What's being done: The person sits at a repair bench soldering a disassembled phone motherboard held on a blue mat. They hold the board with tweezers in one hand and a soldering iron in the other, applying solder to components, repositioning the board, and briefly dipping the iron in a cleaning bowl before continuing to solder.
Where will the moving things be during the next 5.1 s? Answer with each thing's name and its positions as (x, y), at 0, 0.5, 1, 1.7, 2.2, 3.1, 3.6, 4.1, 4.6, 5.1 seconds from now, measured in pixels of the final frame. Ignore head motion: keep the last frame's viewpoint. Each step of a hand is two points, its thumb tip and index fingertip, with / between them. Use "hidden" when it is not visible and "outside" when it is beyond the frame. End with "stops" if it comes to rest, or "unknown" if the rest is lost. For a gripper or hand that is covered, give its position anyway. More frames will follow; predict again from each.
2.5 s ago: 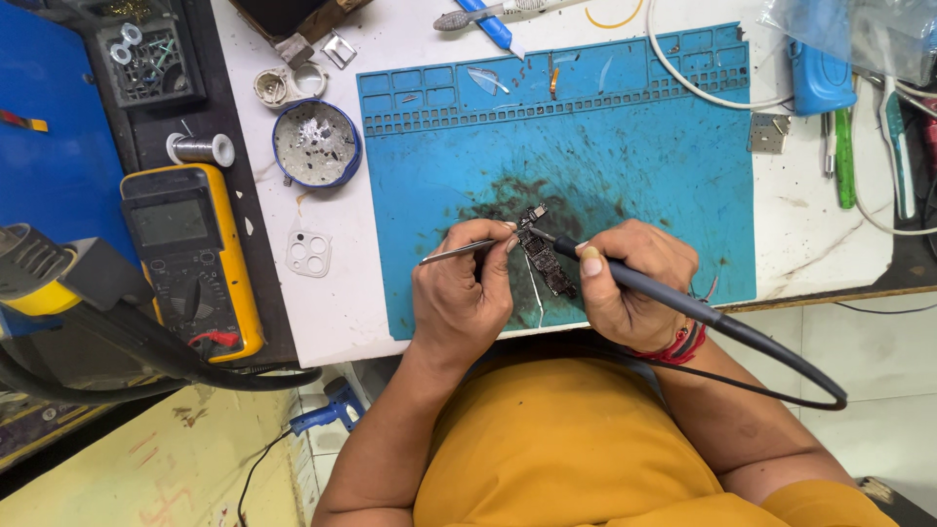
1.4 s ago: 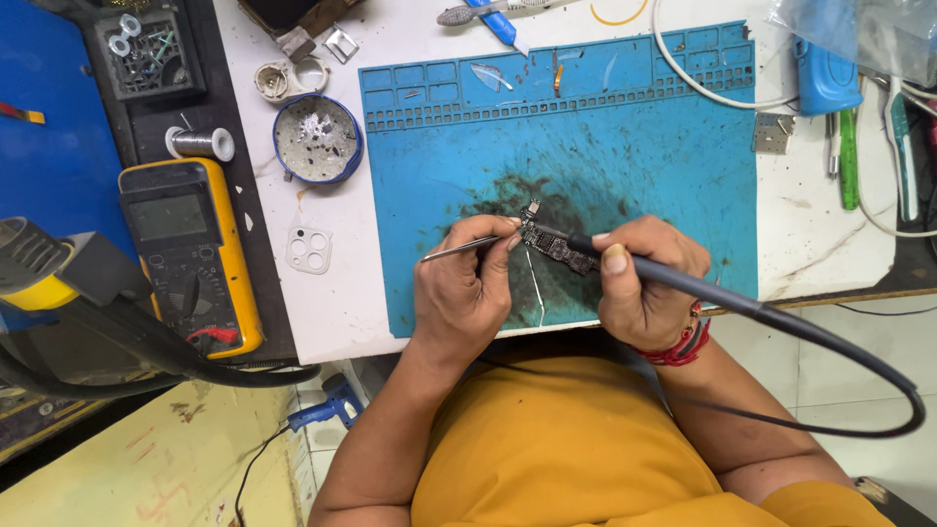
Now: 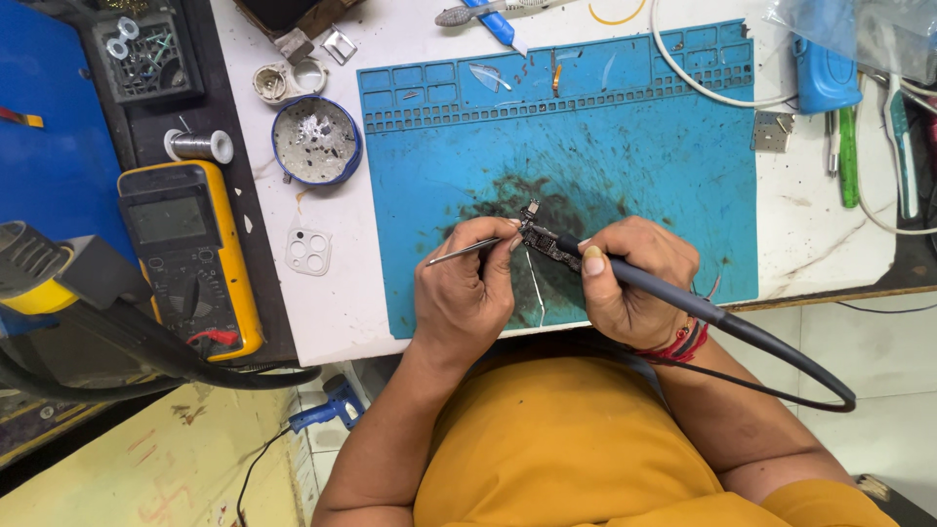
grey-handled soldering iron: (654, 287) (656, 287) (656, 284) (652, 287) (649, 281) (648, 305) (647, 303) (646, 301) (644, 303) (663, 283)

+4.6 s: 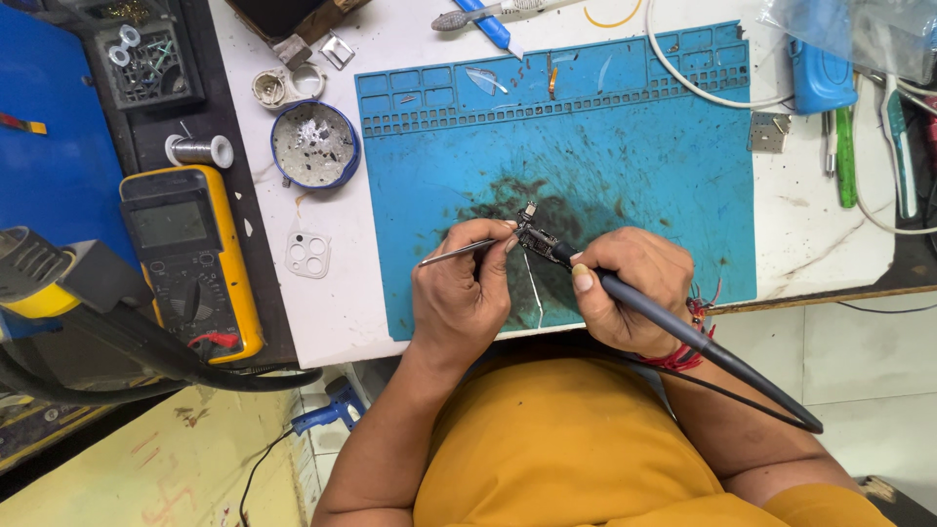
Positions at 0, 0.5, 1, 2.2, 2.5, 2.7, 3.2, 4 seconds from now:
grey-handled soldering iron: (643, 305) (661, 284) (651, 294) (640, 304) (641, 303) (640, 303) (640, 303) (632, 261)
right hand: (579, 261)/(590, 261) (592, 250)/(610, 239) (583, 255)/(596, 257) (578, 263)/(588, 262) (577, 263)/(586, 261) (577, 264)/(586, 262) (578, 264)/(586, 261) (582, 231)/(604, 213)

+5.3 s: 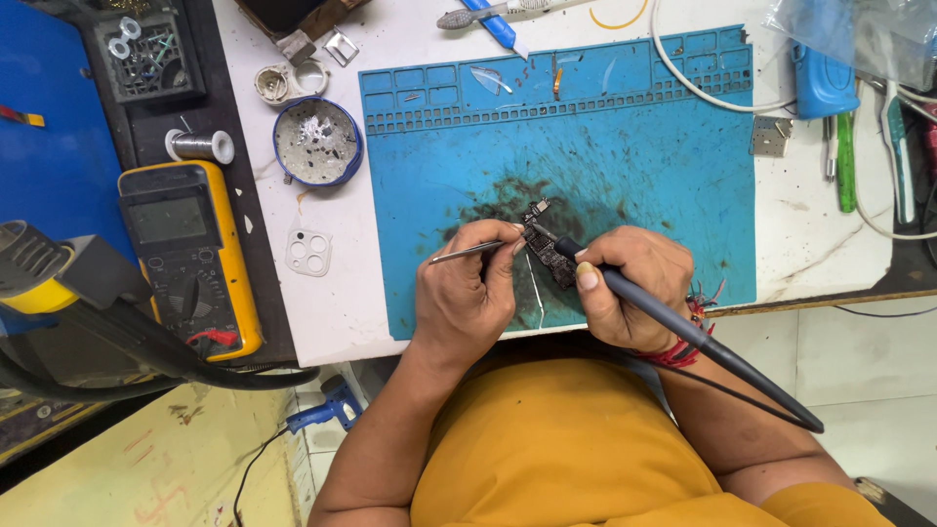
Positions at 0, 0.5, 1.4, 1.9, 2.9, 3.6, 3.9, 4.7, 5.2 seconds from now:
grey-handled soldering iron: (644, 302) (635, 297) (591, 278) (599, 290) (653, 284) stops
metal tweezers: (474, 249) (468, 243) (409, 219) (416, 232) (465, 239) stops
black phone motherboard: (546, 252) (543, 249) (501, 227) (508, 234) (545, 248) stops
left hand: (514, 241)/(506, 229) (507, 237)/(503, 229) (463, 218)/(459, 207) (471, 231)/(467, 221) (509, 234)/(501, 230) stops
right hand: (582, 260)/(593, 256) (576, 258)/(584, 254) (537, 241)/(543, 238) (546, 250)/(553, 249) (583, 245)/(591, 248) stops

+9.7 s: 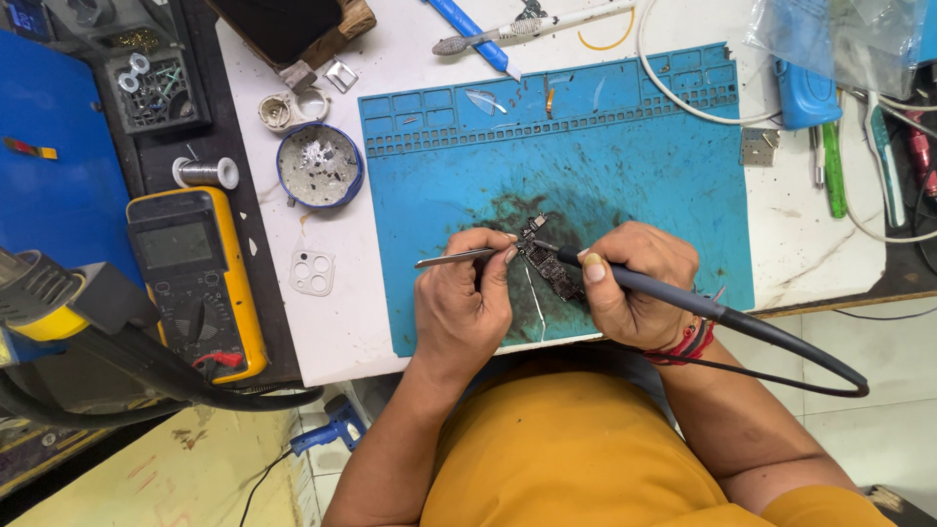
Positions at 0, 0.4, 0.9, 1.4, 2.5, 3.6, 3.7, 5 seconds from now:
grey-handled soldering iron: (657, 290) (657, 290) (673, 300) (653, 298) (661, 292) (566, 250) (568, 250) (655, 307)
metal tweezers: (464, 255) (464, 255) (463, 257) (465, 256) (464, 256) (421, 260) (429, 258) (471, 268)
black phone motherboard: (543, 261) (543, 261) (545, 262) (544, 262) (542, 260) (514, 240) (517, 238) (528, 240)
left hand: (509, 249)/(497, 241) (507, 248)/(498, 241) (508, 248)/(498, 242) (508, 248)/(498, 242) (509, 249)/(498, 242) (479, 241)/(462, 230) (484, 241)/(468, 229) (516, 250)/(508, 246)
right hand: (589, 252)/(599, 254) (589, 252)/(599, 254) (600, 263)/(609, 262) (585, 261)/(596, 263) (594, 253)/(602, 254) (538, 243)/(548, 212) (538, 243)/(552, 211) (592, 268)/(599, 268)

